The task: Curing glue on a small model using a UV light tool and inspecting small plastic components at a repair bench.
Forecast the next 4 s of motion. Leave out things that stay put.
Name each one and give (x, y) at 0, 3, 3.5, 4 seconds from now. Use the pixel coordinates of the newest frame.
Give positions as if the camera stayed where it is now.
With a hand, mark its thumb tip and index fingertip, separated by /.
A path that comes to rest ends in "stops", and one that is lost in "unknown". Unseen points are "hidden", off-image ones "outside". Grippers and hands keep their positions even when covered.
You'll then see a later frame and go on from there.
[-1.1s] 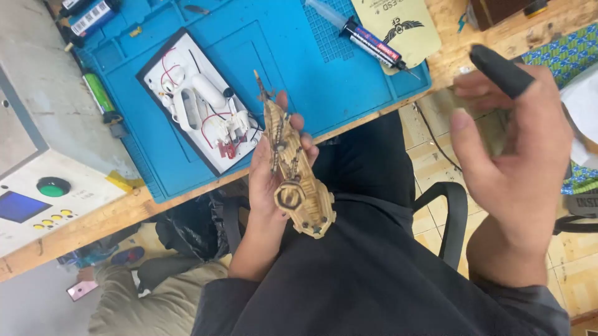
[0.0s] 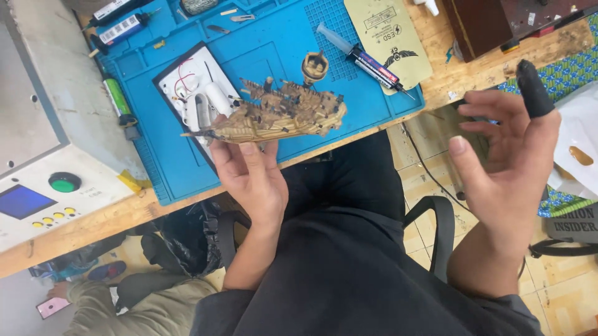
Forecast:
wooden model ship: (276, 114) hidden hidden (267, 21)
left hand: (247, 146)/(224, 121) (291, 214)/(281, 225) outside outside

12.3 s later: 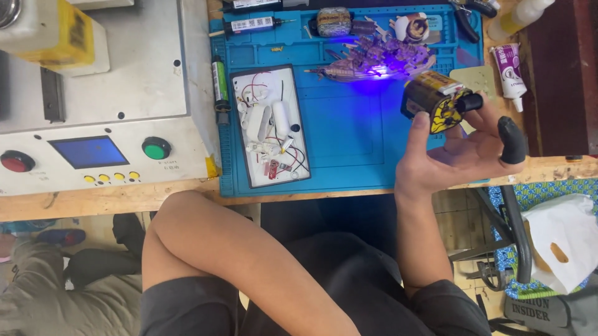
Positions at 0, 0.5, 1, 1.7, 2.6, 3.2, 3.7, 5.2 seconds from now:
yellow and black UV lamp: (437, 101) (445, 103) (449, 110) (445, 110) (443, 107) (440, 108) (422, 103) (418, 103)
white plastic earbud case insert: (264, 147) (264, 147) (264, 147) (269, 154) (264, 130) (324, 113) (344, 120) (344, 121)
right hand: (430, 114)/(502, 128) (427, 117)/(509, 130) (437, 121)/(514, 135) (435, 116)/(513, 127) (431, 116)/(512, 124) (429, 119)/(507, 127) (408, 120)/(489, 125) (415, 118)/(488, 123)

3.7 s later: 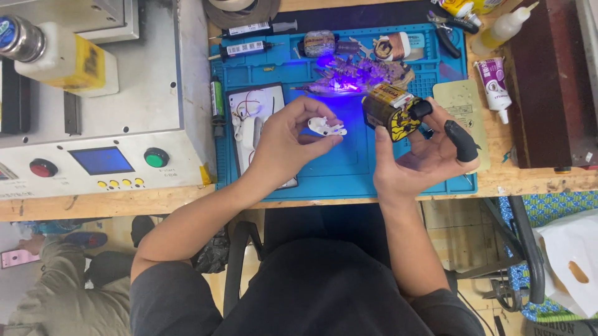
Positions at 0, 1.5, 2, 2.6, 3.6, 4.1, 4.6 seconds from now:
yellow and black UV lamp: (393, 111) (391, 112) (391, 111) (399, 111) (364, 113) (394, 108) (395, 108)
white plastic earbud case insert: (326, 127) (323, 128) (331, 127) (307, 95) (282, 90) (279, 90) (275, 93)
left hand: (340, 137)/(332, 119) (327, 135)/(329, 125) (324, 133)/(329, 117) (309, 106)/(304, 81) (282, 92)/(278, 67) (278, 88)/(278, 70) (272, 84)/(277, 73)
right hand: (382, 127)/(453, 131) (390, 125)/(452, 129) (388, 127)/(450, 129) (395, 126)/(453, 132) (355, 130)/(410, 131) (392, 121)/(440, 131) (392, 122)/(441, 130)

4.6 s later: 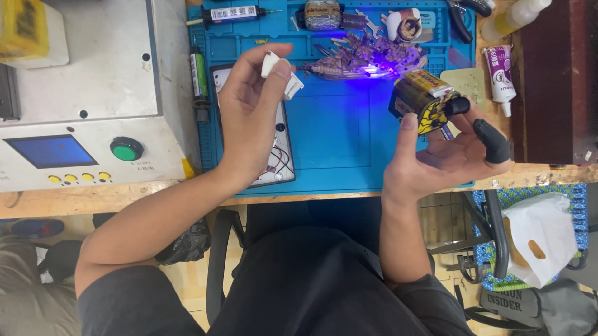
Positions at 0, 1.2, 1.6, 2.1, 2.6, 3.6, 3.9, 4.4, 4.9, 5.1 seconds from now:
yellow and black UV lamp: (425, 102) (418, 107) (415, 108) (407, 109) (362, 122) (336, 127) (337, 126) (342, 125) (427, 106) (431, 105)
left hand: (282, 66)/(287, 52) (276, 64)/(292, 58) (280, 65)/(291, 58) (281, 65)/(292, 58) (280, 64)/(292, 55) (287, 66)/(299, 51) stops
right hand: (418, 117)/(479, 132) (405, 125)/(471, 141) (403, 126)/(469, 140) (399, 129)/(465, 138) (343, 138)/(393, 171) (321, 150)/(334, 165) (323, 150)/(334, 165) (325, 146)/(339, 164) (419, 120)/(485, 139) (420, 118)/(488, 139)

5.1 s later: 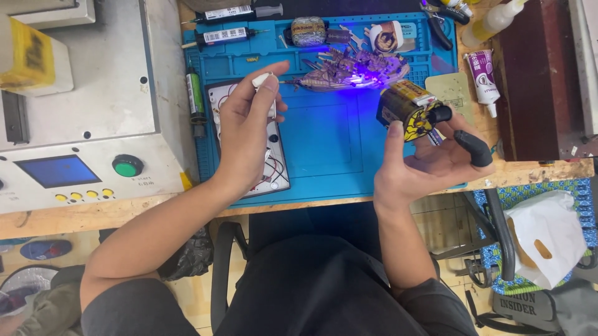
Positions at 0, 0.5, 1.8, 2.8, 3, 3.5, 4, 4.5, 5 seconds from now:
yellow and black UV lamp: (409, 110) (406, 111) (337, 129) (386, 118) (386, 119) (385, 119) (400, 114) (408, 113) (390, 115)
white plastic earbud case insert: (266, 91) (267, 91) (266, 98) hidden hidden hidden (252, 126) (236, 110) hidden
left hand: (271, 82)/(286, 66) (274, 83)/(285, 65) (271, 82)/(277, 64) (279, 163)/(280, 130) (278, 155)/(277, 138) (283, 150)/(284, 153) (289, 136)/(286, 135) (258, 117)/(242, 106) (270, 119)/(248, 120)
right hand: (401, 123)/(465, 139) (396, 125)/(454, 135) (322, 146)/(358, 131) (376, 136)/(440, 138) (377, 137)/(442, 137) (375, 138)/(444, 140) (390, 127)/(457, 135) (399, 127)/(462, 135) (382, 131)/(445, 131)

